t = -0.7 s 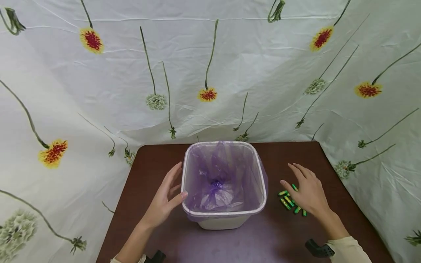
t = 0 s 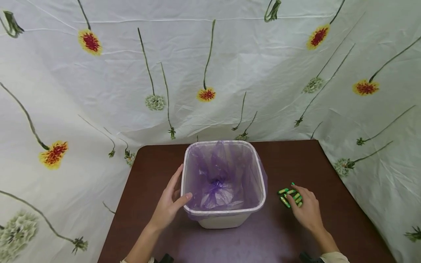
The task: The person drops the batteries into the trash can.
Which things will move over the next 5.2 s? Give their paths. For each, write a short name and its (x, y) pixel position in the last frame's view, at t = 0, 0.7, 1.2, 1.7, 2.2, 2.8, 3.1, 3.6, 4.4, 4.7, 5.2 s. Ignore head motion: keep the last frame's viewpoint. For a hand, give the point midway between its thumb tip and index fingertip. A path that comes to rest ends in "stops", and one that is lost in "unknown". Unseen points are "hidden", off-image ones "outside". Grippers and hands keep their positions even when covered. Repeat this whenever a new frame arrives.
green and yellow battery: (288, 199) (288, 199) (288, 200) (290, 192) (279, 181) (281, 167) (278, 160) (263, 154) (232, 160) (228, 159) (231, 193)
right hand: (280, 191) (278, 205) (281, 205) (284, 194) (274, 182) (276, 169) (273, 161) (258, 155) (228, 160) (226, 158) (232, 154)

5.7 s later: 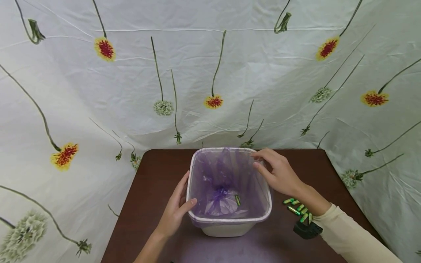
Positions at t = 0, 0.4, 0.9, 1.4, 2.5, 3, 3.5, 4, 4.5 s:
green and yellow battery: (294, 210) (294, 210) (294, 210) (294, 210) (294, 210) (294, 210) (294, 210) (293, 210) (291, 198)
right hand: (244, 162) (251, 163) (262, 165) (271, 169) (280, 193) (284, 202) (283, 211) (283, 210) (281, 199)

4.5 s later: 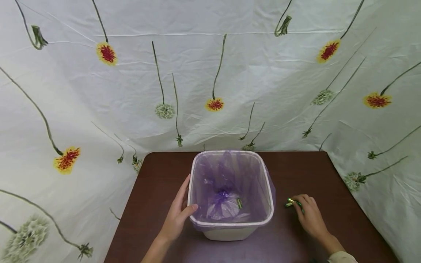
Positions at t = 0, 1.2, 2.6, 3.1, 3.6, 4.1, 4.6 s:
green and yellow battery: (293, 202) (280, 168) (234, 159) (225, 206) stops
right hand: (283, 202) (270, 169) (229, 153) (237, 152) (243, 155) (252, 159) (261, 160)

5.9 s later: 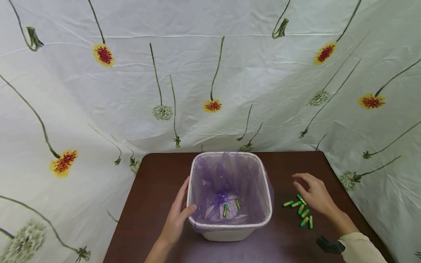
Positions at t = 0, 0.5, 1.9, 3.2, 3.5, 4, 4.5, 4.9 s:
green and yellow battery: (310, 222) (310, 222) (318, 224) (317, 206) (316, 200) (309, 187) (300, 176) (293, 166)
right hand: (284, 179) (294, 194) (308, 221) (307, 206) (304, 198) (299, 187) (291, 176) (284, 166)

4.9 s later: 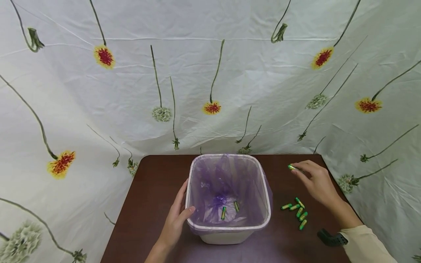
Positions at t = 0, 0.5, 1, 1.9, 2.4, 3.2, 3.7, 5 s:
green and yellow battery: (292, 168) (272, 159) (258, 159) (231, 160) (219, 208) stops
right hand: (283, 169) (264, 162) (250, 161) (225, 162) (223, 160) (233, 163) (244, 165) (267, 172)

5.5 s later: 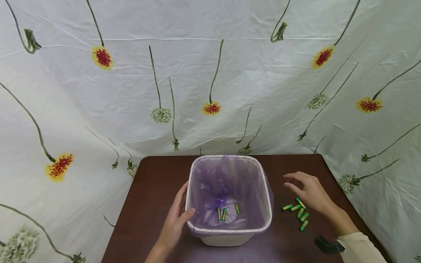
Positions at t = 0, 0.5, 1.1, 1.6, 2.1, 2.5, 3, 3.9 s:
green and yellow battery: (304, 226) (304, 226) (304, 226) (304, 226) (306, 224) (310, 226) (307, 223) (308, 208)
right hand: (275, 180) (279, 190) (282, 201) (288, 213) (293, 220) (301, 224) (300, 223) (299, 206)

